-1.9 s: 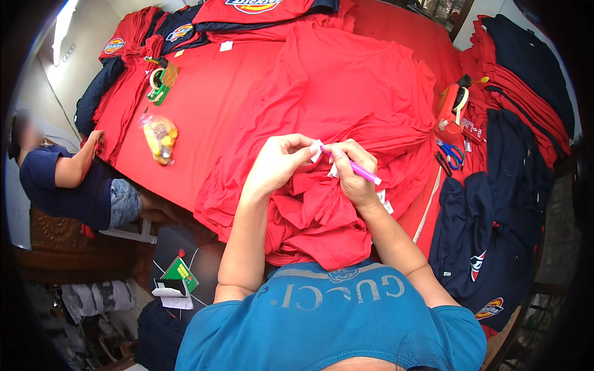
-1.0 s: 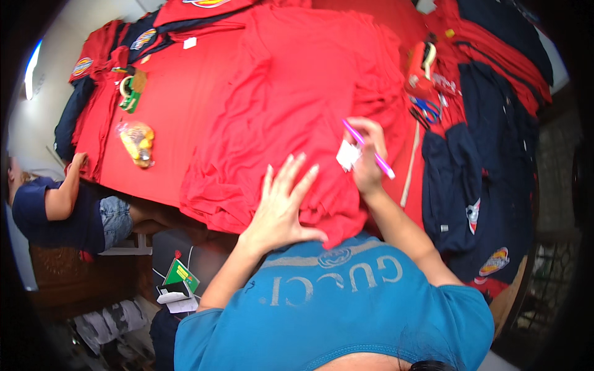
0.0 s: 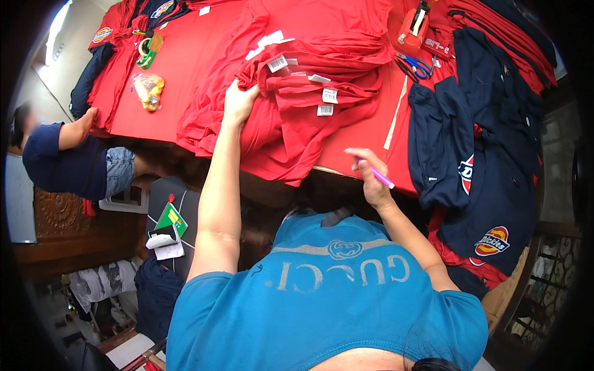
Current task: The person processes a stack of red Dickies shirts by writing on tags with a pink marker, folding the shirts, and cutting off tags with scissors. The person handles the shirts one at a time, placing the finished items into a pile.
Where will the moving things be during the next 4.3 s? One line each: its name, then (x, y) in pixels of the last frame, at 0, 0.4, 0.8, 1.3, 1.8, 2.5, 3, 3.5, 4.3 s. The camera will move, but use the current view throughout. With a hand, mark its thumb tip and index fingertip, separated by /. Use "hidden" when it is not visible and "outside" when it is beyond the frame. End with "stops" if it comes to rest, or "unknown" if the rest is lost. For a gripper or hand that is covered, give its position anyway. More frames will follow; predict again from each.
pink marker: (376, 173) (302, 120) (265, 49) (290, 35) (276, 175) (461, 122) (388, 88) (378, 65) outside
pink marker cap: hidden hidden hidden (276, 145) hidden hidden (352, 96) (344, 74) hidden
stack of red shirts: (288, 79) (289, 77) (269, 87) (270, 72) (279, 63) (299, 90) (302, 77) stops
left hand: (262, 81)/(257, 70) (257, 75)/(242, 74) (293, 129)/(281, 111) (266, 88)/(266, 90) (250, 56)/(248, 55) (292, 104)/(292, 76) (346, 90)/(349, 82) (326, 67)/(332, 66) (372, 121)/(376, 94)
right hand: (355, 162)/(351, 152) (302, 120)/(285, 109) (262, 50)/(251, 36) (277, 48)/(281, 18) (271, 173)/(264, 170) (454, 114)/(456, 102) (369, 90)/(367, 69) (384, 61)/(365, 59) outside

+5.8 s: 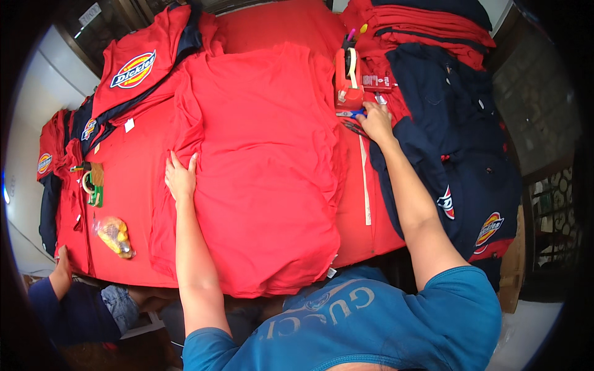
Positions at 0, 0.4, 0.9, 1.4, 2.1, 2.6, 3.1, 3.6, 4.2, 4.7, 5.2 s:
blue-handled scissors: (355, 114) (376, 115) (363, 104) (363, 104) (363, 104) (363, 104) (363, 104) (363, 104) (363, 104) (373, 122) (414, 123)
small red box: (377, 82) (377, 82) (377, 82) (364, 71) (373, 78) (374, 75) (361, 70) (367, 62) (367, 62) (367, 62) hidden
black thread snips: (355, 129) (355, 129) (355, 129) (355, 129) (355, 129) (355, 129) (355, 129) (355, 129) hidden hidden (356, 113)
ballpoint pen: (371, 109) (371, 109) (371, 109) (371, 109) (371, 109) (371, 109) (371, 109) (373, 102) (375, 97) (366, 96) (366, 96)
right hand: (358, 117)/(362, 104) (378, 125)/(381, 114) (374, 98)/(380, 92) (374, 71)/(362, 52) (372, 102)/(375, 93) (376, 76)/(392, 77) (356, 77)/(368, 66) (359, 104)/(368, 91) (368, 94)/(374, 84) (362, 128)/(365, 118) (401, 118)/(394, 100)

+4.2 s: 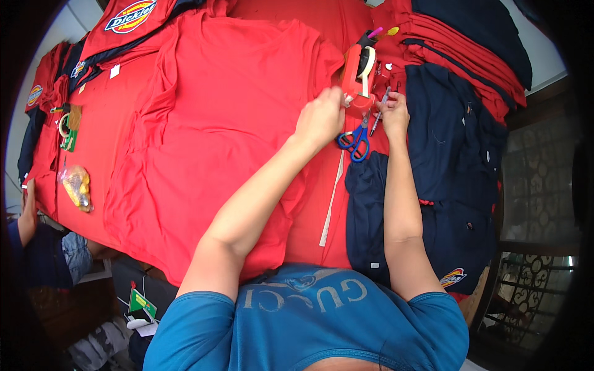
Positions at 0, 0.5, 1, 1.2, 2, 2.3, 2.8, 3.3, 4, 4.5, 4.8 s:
blue-handled scissors: (359, 136) (361, 133) (411, 139) (381, 151) (220, 260) (244, 279) (268, 312) (273, 327) stops
red shirt: (229, 139) (229, 139) (229, 139) (229, 139) (229, 139) (212, 160) (208, 174) (197, 177) (196, 187) (200, 194) (199, 200)
black thread snips: hidden hidden (352, 125) (348, 128) (347, 142) stops
left hand: (341, 116)/(341, 100) (341, 149)/(343, 139) (360, 153)/(360, 147) (357, 155)/(356, 149) (228, 276)/(218, 275) (231, 276)/(227, 276) (235, 307)/(235, 307) (220, 314)/(216, 300) (229, 318)/(223, 303) (236, 317)/(230, 300) (243, 315)/(233, 300)
right hand: (376, 103)/(386, 95) (355, 138)/(362, 129) (401, 149)/(401, 124) (375, 168)/(371, 134) (241, 253)/(223, 240) (259, 276)/(248, 256) (283, 313)/(271, 286) (295, 321)/(282, 306) (296, 320)/(280, 308) (299, 319)/(283, 301) (295, 319)/(280, 299)

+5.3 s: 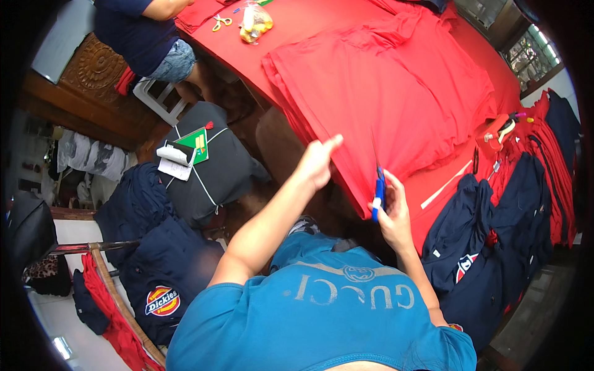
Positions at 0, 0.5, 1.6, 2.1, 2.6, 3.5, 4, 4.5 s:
blue-handled scissors: (380, 183) (364, 170) (432, 161) (381, 185) (457, 120) (374, 205) (379, 213) (379, 205)
red shirt: (385, 102) (382, 89) (422, 89) (428, 102) stops
red shirt: hidden hidden (336, 99) (347, 109) (348, 117) stops
left hand: (339, 135)/(346, 137) (318, 93)/(313, 106) (317, 124)/(301, 136) (313, 108)/(324, 111) (364, 199)/(364, 197) (356, 176)/(354, 159) (360, 178)/(358, 160) (362, 179)/(365, 165)
right hand: (374, 202)/(383, 175) (357, 188)/(370, 158) (426, 162)/(439, 146) (384, 197)/(382, 169) (449, 128)/(462, 116) (374, 231)/(387, 201) (382, 237)/(389, 209) (382, 231)/(391, 202)

